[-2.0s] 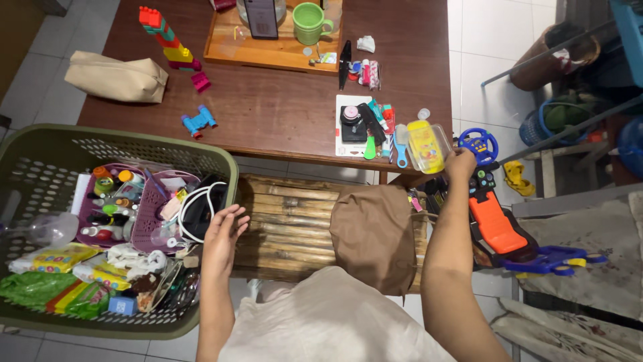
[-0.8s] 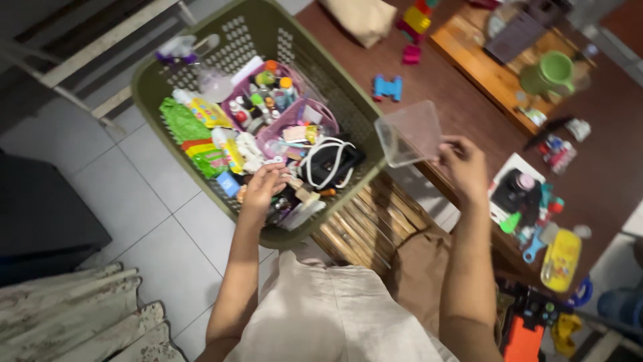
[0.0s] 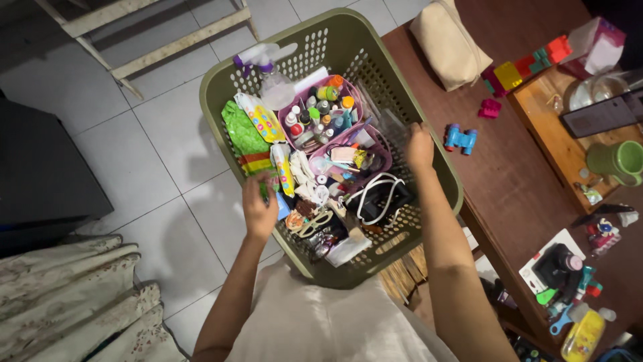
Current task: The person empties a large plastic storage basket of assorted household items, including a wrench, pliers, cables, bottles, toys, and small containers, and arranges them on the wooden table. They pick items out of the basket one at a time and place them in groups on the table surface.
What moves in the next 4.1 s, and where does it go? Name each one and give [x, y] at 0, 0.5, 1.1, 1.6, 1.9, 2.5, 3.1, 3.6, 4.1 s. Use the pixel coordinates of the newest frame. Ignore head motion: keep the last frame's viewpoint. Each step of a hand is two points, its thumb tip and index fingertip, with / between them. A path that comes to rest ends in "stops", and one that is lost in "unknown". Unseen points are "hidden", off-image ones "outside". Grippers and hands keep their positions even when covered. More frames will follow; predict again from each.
yellow plastic case: [584, 336] [584, 336] [584, 336] [584, 336] [584, 336] [584, 336] [575, 346] [572, 361] [485, 305]
left hand: [270, 183]/[268, 175] [277, 185]/[278, 173] [276, 179]/[278, 168] [290, 179]/[291, 169] [351, 206]/[356, 197] [417, 261]/[424, 254] [466, 311]/[471, 305] [496, 342]/[499, 333] [511, 332]/[508, 319]
right hand: [409, 135]/[410, 131] [402, 150]/[403, 135] [407, 152]/[413, 135] [429, 186]/[429, 175] [461, 238]/[460, 230] [568, 355]/[584, 358] outside outside outside/[586, 355]

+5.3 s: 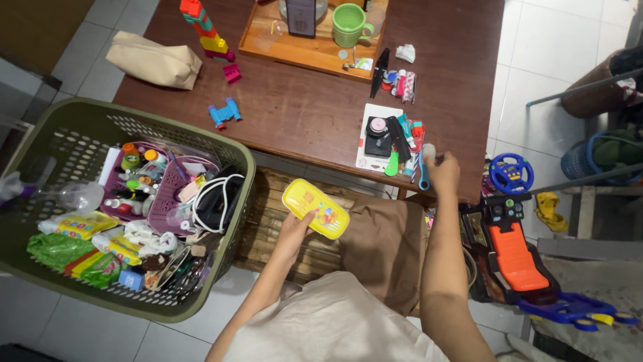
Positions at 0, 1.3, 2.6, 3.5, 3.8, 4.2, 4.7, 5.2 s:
yellow plastic case: [315, 208] [297, 217] [124, 193] [178, 168] [168, 167] [169, 176] stops
blue foot file: [426, 166] [441, 163] [272, 183] [279, 203] [266, 196] [199, 183] [179, 183] [199, 188]
left hand: [312, 214]/[313, 209] [287, 225]/[291, 218] [103, 199]/[98, 195] [156, 175]/[156, 170] [149, 177]/[149, 166] [85, 208]/[81, 201] [57, 261]/[56, 257] [55, 260]/[54, 257]
right hand: [424, 157]/[437, 159] [430, 155]/[445, 158] [252, 174]/[256, 171] [262, 194]/[268, 192] [249, 187]/[254, 186] [183, 172]/[188, 171] [172, 184]/[172, 175] [191, 173]/[198, 171]

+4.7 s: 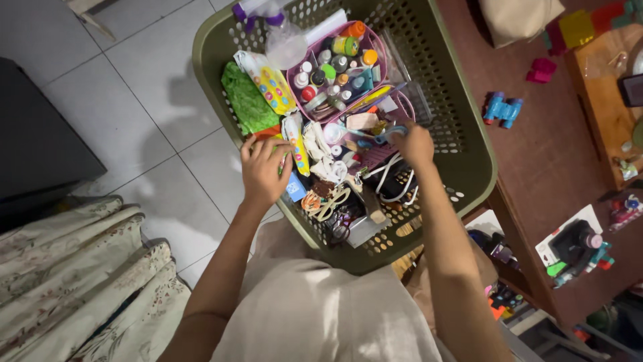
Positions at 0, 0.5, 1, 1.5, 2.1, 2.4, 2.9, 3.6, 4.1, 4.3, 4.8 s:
black comb with red sachets: [584, 261] [584, 261] [584, 261] [584, 261] [584, 261] [584, 261] [584, 261] [584, 261] [584, 261] [569, 267] [572, 272]
left hand: [289, 155]/[291, 149] [288, 152]/[290, 148] [292, 150]/[294, 144] [308, 152]/[305, 148] [455, 284]/[468, 272] [472, 291]/[507, 282] [491, 225]/[502, 231] [511, 291]/[522, 293] [455, 269]/[465, 268] [442, 261]/[451, 258] [436, 254]/[445, 251]
right hand: [393, 136]/[399, 125] [396, 124]/[400, 124] [419, 119]/[414, 119] [458, 153]/[432, 145] [439, 197]/[403, 170] [488, 243]/[452, 206] outside/[593, 303] [541, 311]/[561, 311] [563, 297]/[614, 291] [558, 289]/[598, 280] [584, 293]/[601, 287]

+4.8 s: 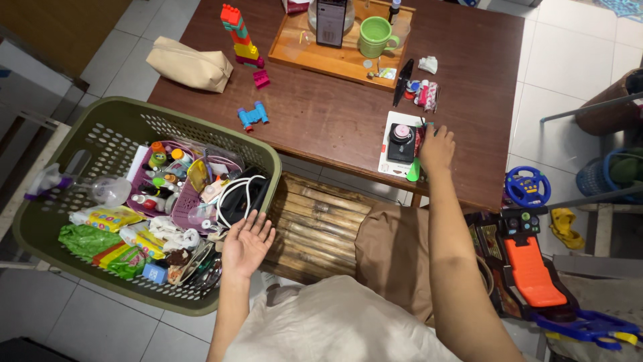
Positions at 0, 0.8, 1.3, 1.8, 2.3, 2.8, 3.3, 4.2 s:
black comb with red sachets: [421, 136] [427, 123] [448, 118] [329, 176] [284, 202] [285, 207] [281, 209] [275, 208]
small teal packet: hidden hidden hidden hidden [302, 209] [304, 214] [321, 222] [358, 210]
left hand: [243, 220]/[255, 213] [243, 222]/[253, 215] [249, 218]/[259, 211] [281, 199]/[293, 194] [290, 200]/[294, 190] [291, 203]/[290, 198] [282, 199]/[282, 193] [274, 196]/[276, 192]
right hand: [426, 140]/[431, 125] [430, 138]/[433, 119] [445, 122]/[455, 108] [331, 181]/[330, 172] [287, 212]/[290, 195] [288, 222]/[292, 194] [318, 211]/[312, 199] [361, 187]/[347, 191]

